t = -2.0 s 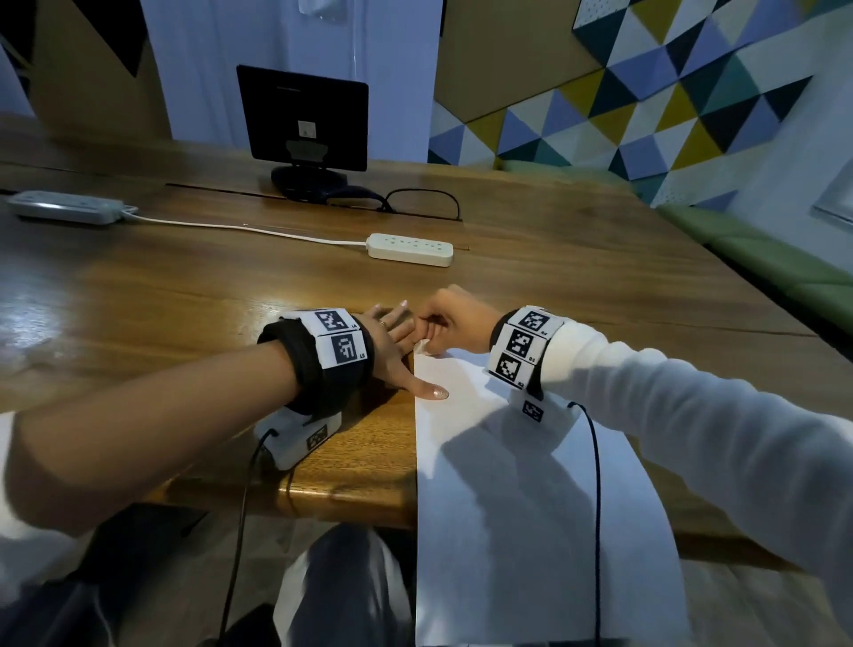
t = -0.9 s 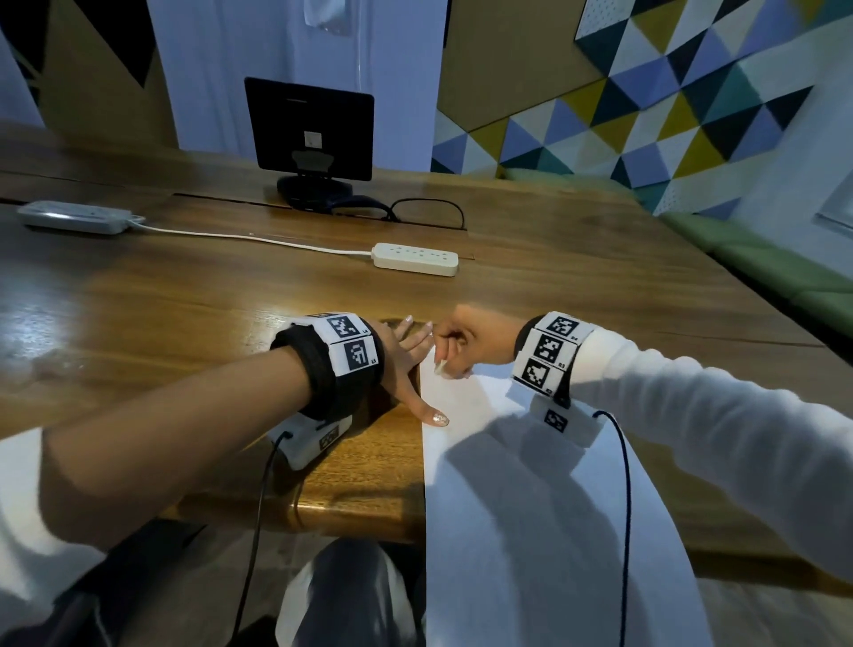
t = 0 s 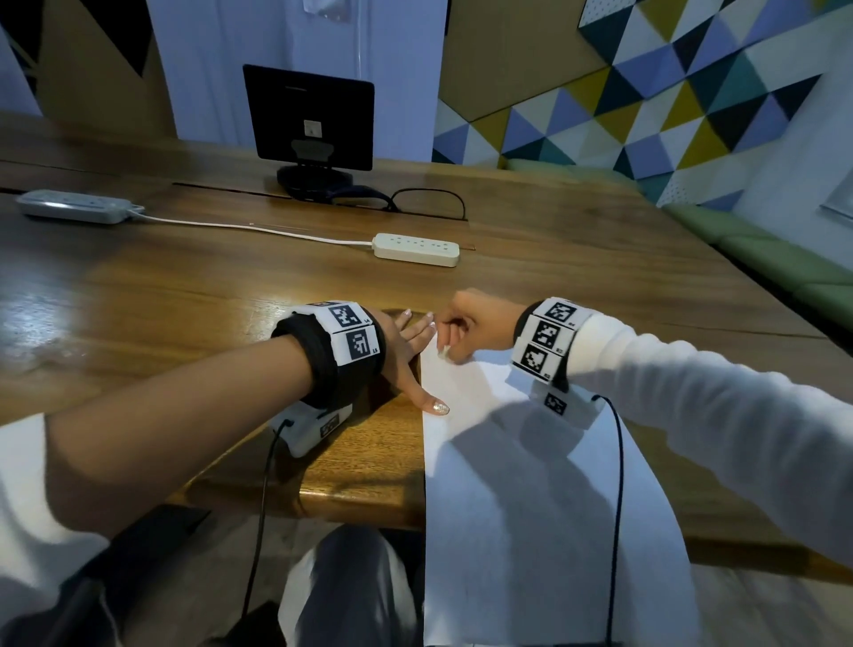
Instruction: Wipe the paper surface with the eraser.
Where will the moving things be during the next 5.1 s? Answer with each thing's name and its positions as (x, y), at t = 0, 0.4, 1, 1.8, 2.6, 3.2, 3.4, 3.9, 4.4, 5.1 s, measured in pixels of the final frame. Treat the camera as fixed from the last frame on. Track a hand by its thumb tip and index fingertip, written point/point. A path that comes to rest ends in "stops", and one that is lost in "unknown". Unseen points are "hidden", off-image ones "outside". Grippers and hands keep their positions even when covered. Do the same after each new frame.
small white eraser: (444, 352) (452, 368) (457, 355) (467, 359) (474, 365) (464, 355) (457, 353) (436, 361) (494, 322) (532, 327)
left hand: (437, 411)/(432, 324) (437, 411)/(430, 323) (435, 410)/(430, 323) (436, 412)/(430, 323) (434, 411)/(433, 323) (435, 411)/(433, 323) (434, 412)/(433, 324) (436, 414)/(435, 328) (435, 413)/(431, 324) (514, 416)/(519, 358)
right hand: (452, 355)/(446, 351) (457, 373)/(456, 365) (458, 363)/(459, 356) (468, 364)/(469, 357) (476, 372)/(477, 364) (467, 363)/(467, 357) (459, 360)/(460, 354) (439, 369)/(440, 362) (489, 324)/(499, 320) (528, 327)/(539, 328)

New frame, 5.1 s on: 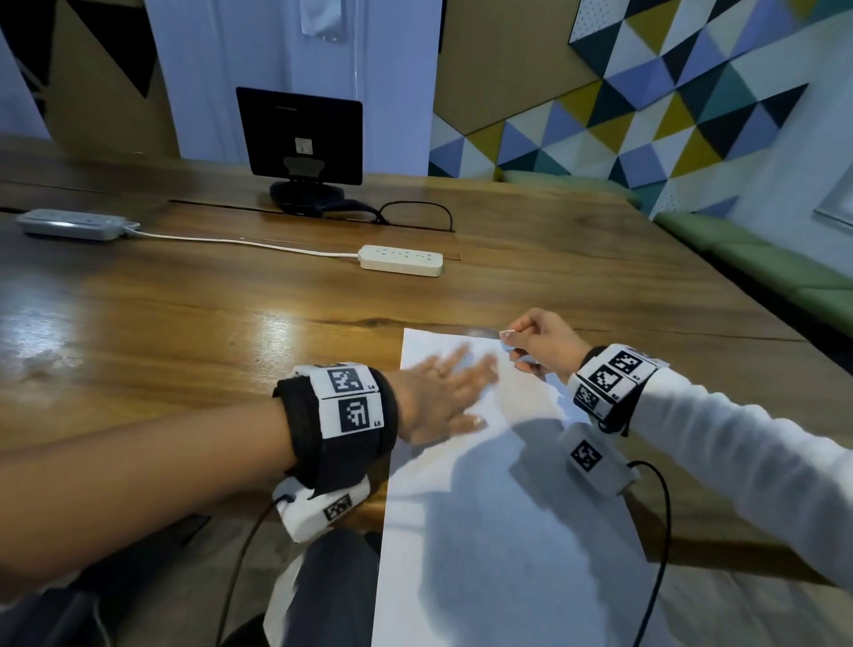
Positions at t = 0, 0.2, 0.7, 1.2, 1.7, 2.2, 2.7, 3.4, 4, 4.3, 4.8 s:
small white eraser: (507, 334) (502, 340) (455, 358) (448, 356) (438, 348) (461, 358) (469, 361) (479, 378) (470, 371) (451, 352) (516, 334)
left hand: (484, 419)/(492, 364) (432, 408)/(408, 354) (448, 405)/(429, 335) (447, 407)/(423, 332) (447, 406)/(420, 331) (447, 408)/(434, 339) (448, 406)/(435, 337) (447, 407)/(434, 337) (447, 408)/(434, 337) (446, 408)/(434, 337) (464, 409)/(455, 342)
right hand: (503, 333)/(512, 334) (499, 340)/(506, 339) (456, 365)/(456, 358) (451, 362)/(452, 356) (442, 355)/(441, 349) (462, 366)/(462, 358) (472, 370)/(472, 362) (478, 381)/(478, 373) (471, 377)/(472, 368) (457, 362)/(458, 354) (512, 339)/(521, 334)

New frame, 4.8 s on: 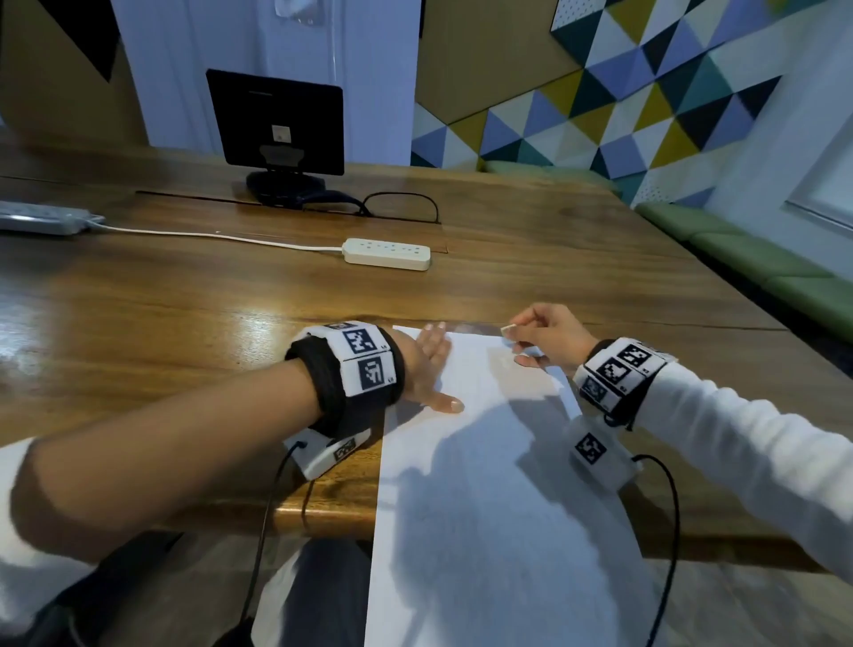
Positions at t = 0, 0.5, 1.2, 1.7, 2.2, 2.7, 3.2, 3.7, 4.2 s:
small white eraser: (508, 330) (497, 347) (478, 372) (472, 369) (489, 375) (490, 374) (496, 373) (503, 377) (507, 365)
left hand: (457, 408)/(445, 338) (455, 385)/(422, 317) (468, 408)/(451, 338) (466, 408)/(447, 341) (468, 407)/(449, 339) (473, 402)/(456, 339) (471, 405)/(460, 342) (472, 408)/(463, 338) (477, 406)/(465, 336)
right hand: (504, 335)/(513, 329) (499, 351)/(500, 347) (481, 377)/(482, 368) (474, 372)/(476, 364) (490, 380)/(490, 370) (490, 379)/(492, 370) (500, 378)/(500, 369) (506, 379)/(506, 370) (513, 374)/(511, 365)

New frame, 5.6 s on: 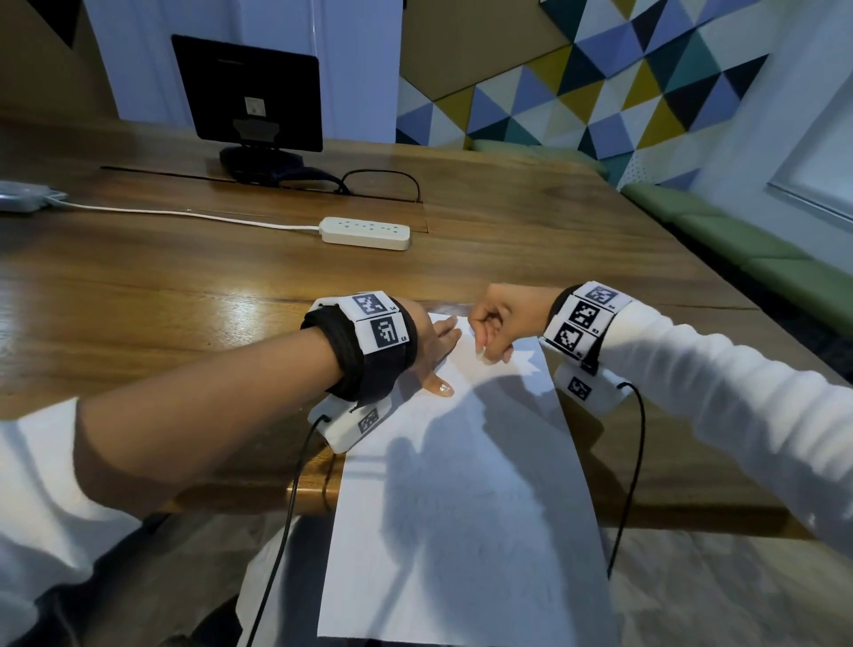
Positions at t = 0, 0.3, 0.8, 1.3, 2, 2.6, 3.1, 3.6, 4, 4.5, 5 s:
small white eraser: (481, 355) (479, 360) (476, 359) (514, 319) (503, 314) (524, 328) (519, 342) (524, 354) (513, 346) (501, 334) (507, 370)
left hand: (446, 392)/(454, 323) (447, 391)/(454, 323) (449, 392)/(451, 323) (481, 394)/(452, 358) (475, 378)/(470, 322) (494, 384)/(455, 309) (513, 403)/(494, 331) (514, 405)/(494, 325) (514, 404)/(489, 323) (514, 403)/(494, 320) (511, 410)/(502, 327)
right hand: (482, 355)/(482, 346) (478, 363)/(480, 354) (478, 360)/(478, 352) (508, 317)/(518, 312) (502, 319)/(506, 313) (524, 334)/(525, 327) (522, 349)/(521, 340) (528, 359)/(528, 349) (515, 353)/(514, 342) (505, 342)/(504, 331) (509, 375)/(509, 366)

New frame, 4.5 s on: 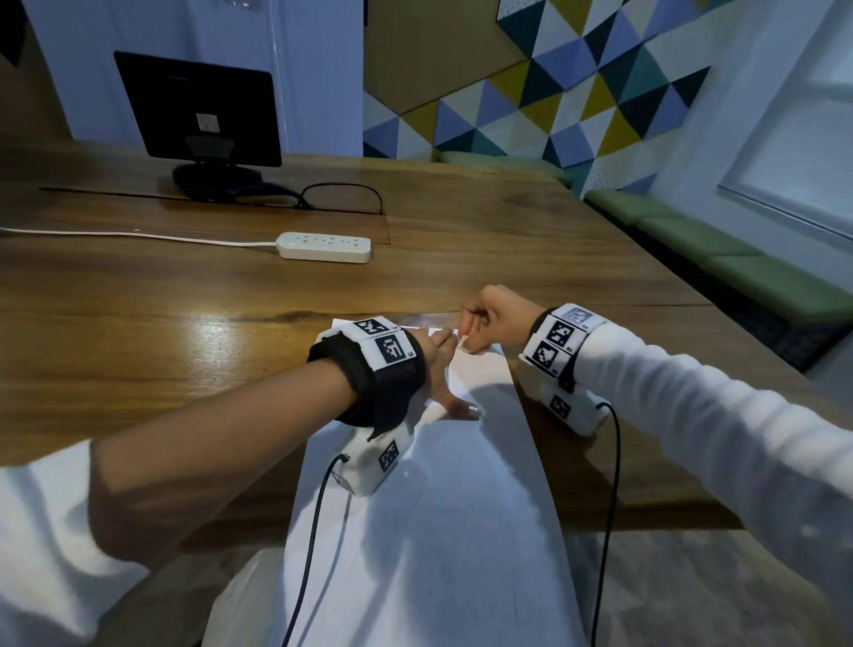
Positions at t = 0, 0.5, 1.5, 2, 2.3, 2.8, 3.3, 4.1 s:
small white eraser: (462, 343) (469, 379) (479, 373) (488, 378) (491, 374) (503, 390) (493, 390) (456, 362)
left hand: (476, 413)/(455, 329) (474, 420)/(464, 336) (478, 430)/(463, 338) (478, 428)/(462, 338) (476, 428)/(461, 338) (465, 429)/(457, 339) (467, 430)/(457, 339) (450, 438)/(435, 339)
right hand: (467, 351)/(465, 339) (471, 385)/(470, 375) (482, 380)/(483, 369) (491, 384)/(494, 375) (494, 382)/(499, 374) (504, 396)/(508, 386) (494, 392)/(497, 384) (459, 370)/(462, 361)

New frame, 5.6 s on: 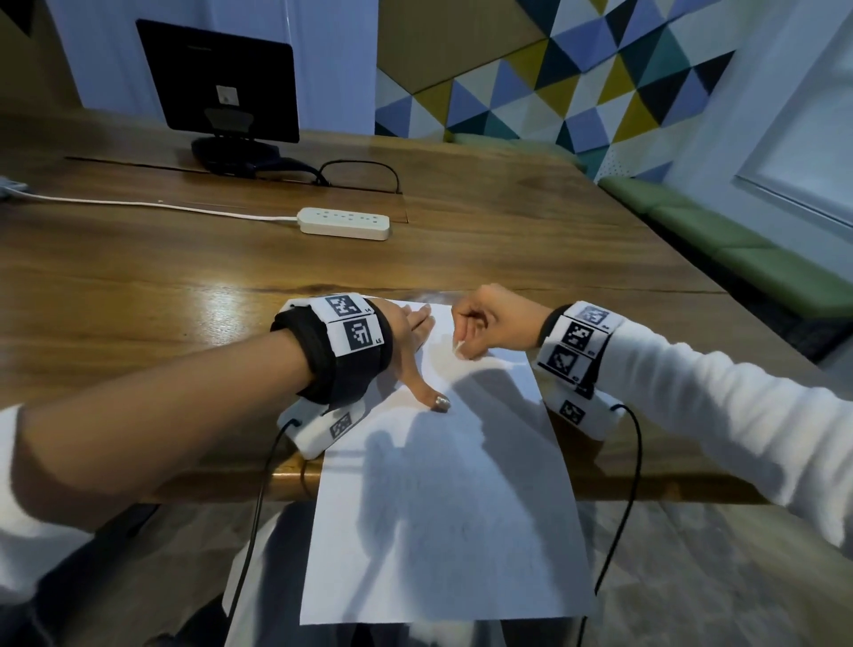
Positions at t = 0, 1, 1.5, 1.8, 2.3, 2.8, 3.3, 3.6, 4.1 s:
small white eraser: (458, 348) (436, 346) (423, 348) (424, 360) (507, 304) (507, 307) (507, 308) (511, 306) (508, 316)
left hand: (443, 403)/(427, 312) (441, 404)/(435, 315) (440, 404)/(440, 327) (438, 406)/(427, 322) (526, 438)/(541, 393) (480, 390)/(458, 334) (436, 368)/(410, 333) (485, 378)/(470, 332) (413, 371)/(397, 325)
right hand: (457, 357)/(460, 346) (435, 354)/(439, 343) (425, 356)/(427, 344) (426, 366)/(426, 354) (500, 302)/(508, 299) (503, 304)/(509, 303) (502, 305)/(509, 302) (505, 304)/(514, 301) (501, 313)/(506, 308)

